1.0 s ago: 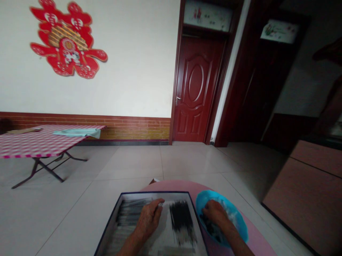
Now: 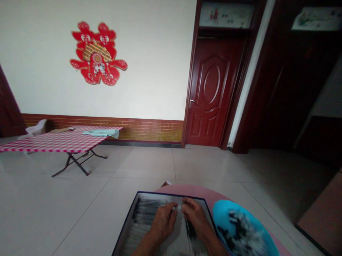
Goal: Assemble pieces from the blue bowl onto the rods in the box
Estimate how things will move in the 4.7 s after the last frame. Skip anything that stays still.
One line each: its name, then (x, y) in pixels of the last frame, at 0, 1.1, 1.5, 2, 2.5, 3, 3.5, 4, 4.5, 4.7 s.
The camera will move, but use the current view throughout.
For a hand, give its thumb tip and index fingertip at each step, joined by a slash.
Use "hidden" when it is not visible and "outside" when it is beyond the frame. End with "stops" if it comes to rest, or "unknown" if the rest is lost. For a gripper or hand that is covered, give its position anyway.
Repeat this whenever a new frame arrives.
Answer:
clear pen barrel (first): (175, 208) (174, 208) (177, 209) (176, 209) (177, 210) (176, 210) (176, 211) (176, 210) (174, 198) (174, 197)
left hand: (175, 211)/(178, 206) (174, 209)/(177, 210) (176, 212)/(178, 215) (175, 213)/(177, 217) (174, 214)/(177, 217) (174, 215)/(176, 217) (174, 215)/(177, 217) (174, 214)/(176, 216) (173, 201)/(176, 202) (173, 200)/(176, 201)
right hand: (183, 206)/(181, 202) (179, 209)/(176, 208) (182, 206)/(180, 219) stops

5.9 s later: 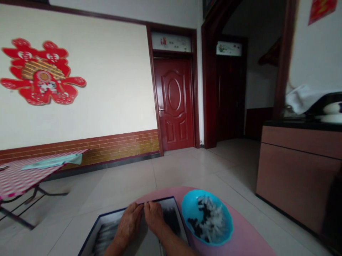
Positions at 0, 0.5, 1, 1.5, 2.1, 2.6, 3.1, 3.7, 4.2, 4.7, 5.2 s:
clear pen barrel (first): (143, 205) (143, 205) (144, 206) (144, 206) (148, 204) (144, 202) (146, 201) (144, 198) (135, 196) (138, 200) (136, 192)
small black pen piece (second): hidden hidden hidden hidden hidden (149, 198) (148, 200) (146, 196) (136, 192) hidden hidden
left hand: (142, 210)/(146, 207) (144, 210)/(146, 207) (144, 209)/(147, 206) (144, 208)/(147, 207) (148, 204)/(150, 204) (142, 202)/(146, 197) (145, 202)/(149, 199) (143, 201)/(147, 194) (138, 195)/(139, 187) (136, 198)/(137, 189) (136, 195)/(138, 197)
right hand: (148, 203)/(145, 208) (158, 193)/(155, 196) (200, 218)/(195, 222) (199, 219)/(198, 225) (185, 200)/(184, 203) (152, 196)/(149, 194) unknown

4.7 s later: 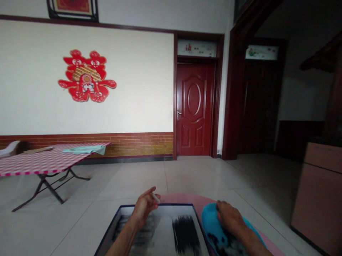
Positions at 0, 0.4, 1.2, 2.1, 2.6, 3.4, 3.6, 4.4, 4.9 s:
clear pen barrel (first): (156, 198) (154, 190) (166, 198) (166, 202) (165, 199) (166, 198) (165, 199) (164, 199) hidden
translucent pen cap: hidden (172, 192) (174, 198) (174, 201) (172, 198) (172, 198) (171, 198) (170, 198) hidden
left hand: (155, 197)/(155, 188) (155, 193)/(156, 196) (162, 200)/(165, 196) (161, 204)/(163, 202) (162, 201)/(164, 199) (162, 200)/(164, 199) (162, 200)/(164, 199) (161, 202)/(164, 201) (138, 212)/(145, 213)

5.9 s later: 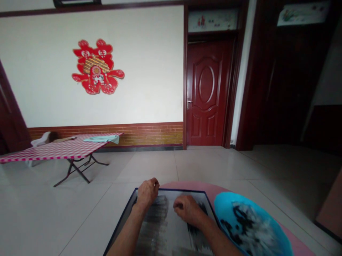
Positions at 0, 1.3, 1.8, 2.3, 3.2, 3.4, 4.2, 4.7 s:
clear pen barrel (second): hidden (178, 212) (180, 204) (180, 196) (172, 186) (171, 186) (176, 192) (177, 191)
thin black pen refill: hidden hidden hidden hidden (183, 199) (182, 190) (192, 181) (188, 188)
left hand: (157, 184)/(157, 185) (169, 191)/(171, 192) (171, 189)/(177, 189) (184, 195)/(187, 191) (173, 186)/(176, 183) (172, 185)/(175, 186) (179, 193)/(183, 193) (179, 191)/(180, 199)
right hand: (179, 209)/(173, 211) (181, 215)/(175, 216) (181, 195)/(177, 190) unknown

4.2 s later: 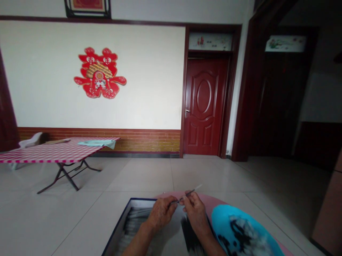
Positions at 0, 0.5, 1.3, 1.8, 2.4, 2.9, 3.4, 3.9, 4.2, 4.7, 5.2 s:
thin black pen refill: (190, 192) (185, 199) hidden hidden hidden hidden hidden hidden hidden hidden hidden
left hand: (176, 204)/(180, 204) (176, 202)/(177, 211) (174, 205)/(179, 194) (173, 203)/(179, 197) (173, 207)/(177, 204) (173, 207)/(177, 205) (174, 206)/(177, 198) (173, 201)/(177, 199) (173, 198)/(176, 195) (174, 200)/(179, 194) (172, 201)/(175, 203)
right hand: (183, 195)/(184, 195) (179, 200)/(178, 202) (181, 198)/(178, 200) (201, 196)/(195, 193) (246, 247)/(238, 251) (242, 246)/(241, 251) (218, 212)/(216, 215) (179, 194)/(178, 192) (181, 193)/(179, 191) (179, 196)/(178, 194) (176, 197)/(175, 195)

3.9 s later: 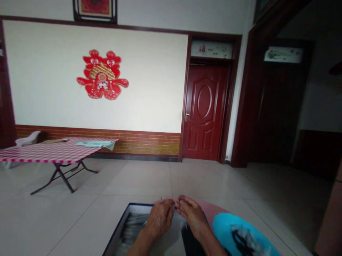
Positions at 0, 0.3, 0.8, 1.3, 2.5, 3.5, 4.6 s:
small black pen piece (third): (178, 201) (180, 200) (177, 202) (175, 205) (177, 207) stops
left hand: (173, 207)/(177, 206) (173, 204)/(177, 201) (174, 206)/(180, 201) (173, 208)/(176, 210) (173, 208)/(176, 209) (173, 209)/(176, 213) (174, 208)/(177, 204)
right hand: (180, 200)/(179, 198) (182, 199)/(180, 197) (180, 202)/(178, 200) (177, 203)/(175, 201) (179, 205)/(178, 211) stops

